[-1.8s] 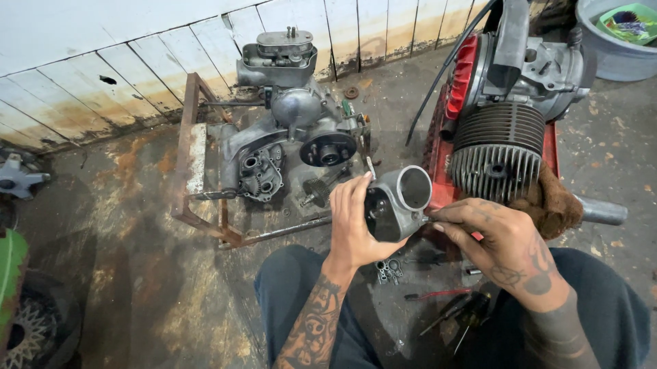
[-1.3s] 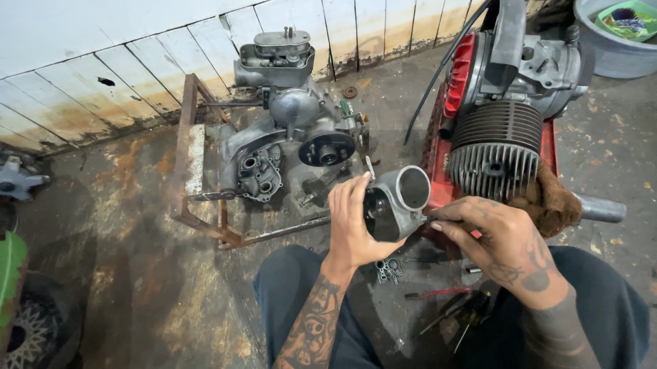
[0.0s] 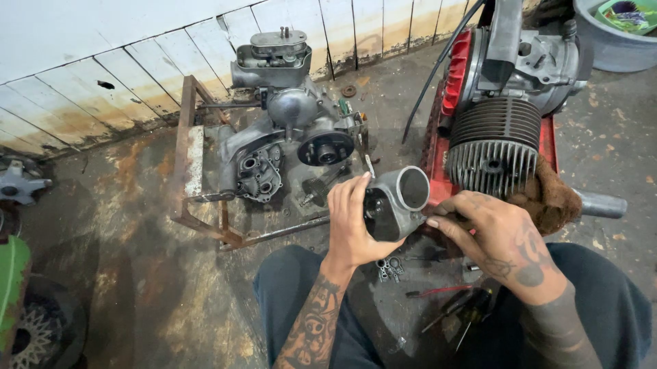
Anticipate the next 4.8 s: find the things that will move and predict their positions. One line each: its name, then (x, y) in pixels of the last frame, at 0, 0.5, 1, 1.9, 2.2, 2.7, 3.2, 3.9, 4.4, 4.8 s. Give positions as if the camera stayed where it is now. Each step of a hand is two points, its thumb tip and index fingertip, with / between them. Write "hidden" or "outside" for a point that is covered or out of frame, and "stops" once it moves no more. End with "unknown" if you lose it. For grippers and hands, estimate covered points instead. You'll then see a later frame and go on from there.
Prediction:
small dark metal tool: (429, 217) hidden hidden (457, 220) (448, 225) (441, 227) (438, 224) (434, 222) stops
right hand: (437, 227)/(446, 214) (431, 221)/(442, 215) (416, 223)/(437, 246) (450, 235)/(443, 210) (443, 240)/(440, 220) (438, 241)/(437, 225) (452, 239)/(437, 220) (451, 240)/(438, 222) (451, 240)/(440, 221) (442, 236)/(444, 222)

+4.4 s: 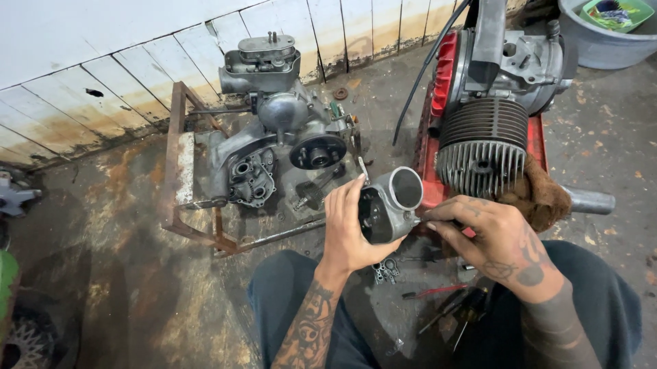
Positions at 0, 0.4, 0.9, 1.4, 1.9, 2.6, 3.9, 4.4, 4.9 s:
grey metal carburetor air box housing: (390, 206) (391, 207) (393, 210) (394, 208) (391, 198) (390, 206) (335, 203) (330, 197) (357, 197)
small dark metal tool: (425, 219) (424, 220) (426, 216) (428, 212) (430, 208) (413, 213) hidden hidden hidden
left hand: (402, 232)/(363, 176) (403, 231)/(365, 176) (403, 236)/(368, 180) (404, 236)/(369, 179) (398, 228)/(366, 172) (391, 232)/(368, 179) (367, 226)/(314, 191) (356, 219)/(307, 185) (384, 226)/(342, 180)
right hand: (442, 236)/(432, 218) (434, 233)/(436, 219) (430, 228)/(444, 228) (438, 212)/(449, 223) (432, 222)/(435, 210) (423, 214)/(434, 228) (455, 247)/(443, 241) (434, 248)/(430, 238) (459, 208)/(452, 191)

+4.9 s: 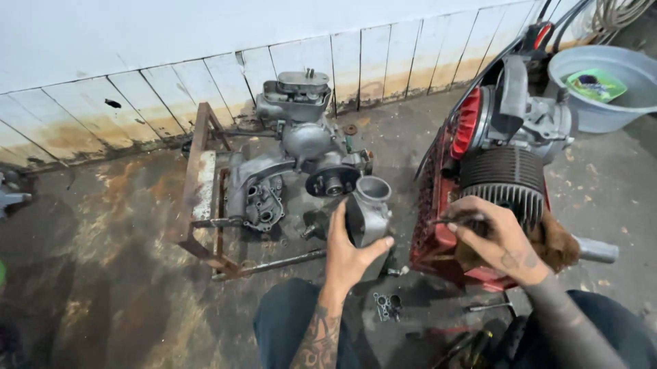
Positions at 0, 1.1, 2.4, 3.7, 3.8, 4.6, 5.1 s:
grey metal carburetor air box housing: (368, 215) (398, 230) (404, 241) (405, 238) (413, 245) (398, 230) (424, 257)
steel wrench: (452, 219) (449, 235) (439, 256) (442, 262) (453, 254) (457, 234) (464, 242)
left hand: (390, 243)/(355, 200) (412, 270)/(382, 209) (410, 270)/(384, 217) (411, 270)/(386, 218) (418, 280)/(397, 224) (415, 265)/(384, 213) (425, 293)/(408, 232)
right hand: (455, 233)/(450, 218) (460, 239)/(456, 228) (440, 265)/(439, 252) (440, 274)/(436, 258) (442, 267)/(445, 260) (466, 242)/(470, 234) (454, 250)/(458, 254)

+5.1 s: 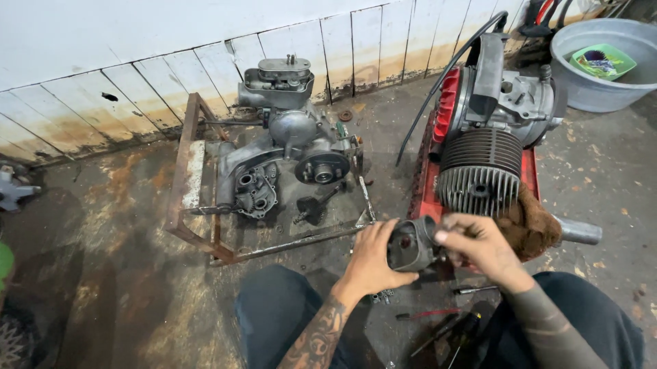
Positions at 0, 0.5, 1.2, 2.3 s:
grey metal carburetor air box housing: (413, 244) (395, 222) (415, 242) (389, 220)
steel wrench: (450, 230) (452, 219) (459, 224) (433, 240)
left hand: (413, 280)/(397, 220) (411, 262)/(385, 208) (416, 276)/(399, 216) (404, 249)/(373, 206)
right hand: (439, 237)/(444, 241) (468, 217)/(468, 214) (450, 230)/(453, 227) (432, 258)/(431, 246)

